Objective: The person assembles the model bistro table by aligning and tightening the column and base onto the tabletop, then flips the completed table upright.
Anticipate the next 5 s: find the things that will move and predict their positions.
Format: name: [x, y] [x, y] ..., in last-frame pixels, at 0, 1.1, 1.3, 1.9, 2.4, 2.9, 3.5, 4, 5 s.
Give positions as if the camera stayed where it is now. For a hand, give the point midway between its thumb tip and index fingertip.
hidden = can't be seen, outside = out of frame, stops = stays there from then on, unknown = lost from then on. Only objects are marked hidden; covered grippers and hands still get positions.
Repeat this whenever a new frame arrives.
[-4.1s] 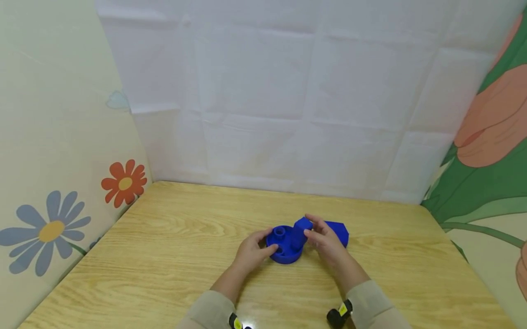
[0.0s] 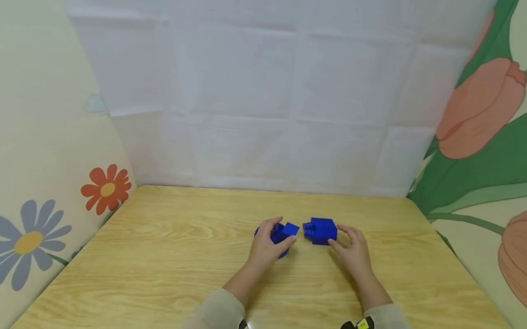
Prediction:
blue square screw-in leg: [287, 233] [266, 236] [266, 236] [265, 234] [263, 232] stops
blue square screw-in leg: [322, 234] [319, 238] [318, 237] [318, 237] [309, 229] [293, 225] [288, 227] [288, 226] [292, 228]
left hand: [271, 225] [255, 231] [259, 231] [253, 228] [249, 227] stops
right hand: [315, 230] [311, 240] [312, 238] [303, 237] [294, 220] [273, 219] [267, 222] [267, 220] [275, 220]

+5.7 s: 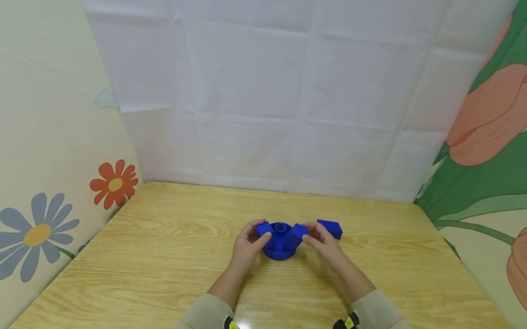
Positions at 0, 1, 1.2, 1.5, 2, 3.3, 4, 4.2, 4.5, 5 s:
right hand: [285, 229] [277, 231] [279, 232] [272, 232] [266, 226] [275, 221] [278, 223] [279, 224] [283, 226] [281, 231]

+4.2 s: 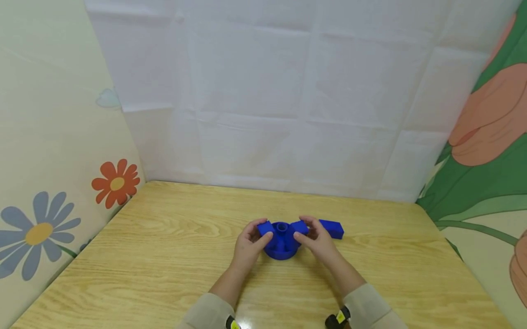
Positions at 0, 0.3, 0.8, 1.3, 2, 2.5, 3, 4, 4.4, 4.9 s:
blue square screw-in leg: [266, 230] [266, 230] [266, 230] [265, 230] [266, 231] [266, 230] [266, 230] [260, 221] stops
blue square screw-in leg: [297, 231] [298, 233] [297, 235] [297, 235] [298, 235] [298, 235] [298, 235] [283, 235] stops
left hand: [253, 225] [253, 225] [252, 225] [252, 225] [252, 225] [252, 225] [253, 225] [239, 212] [235, 218] [267, 230]
right hand: [280, 224] [284, 226] [282, 231] [281, 230] [282, 230] [278, 227] [277, 227] [270, 234] [300, 225] [322, 221]

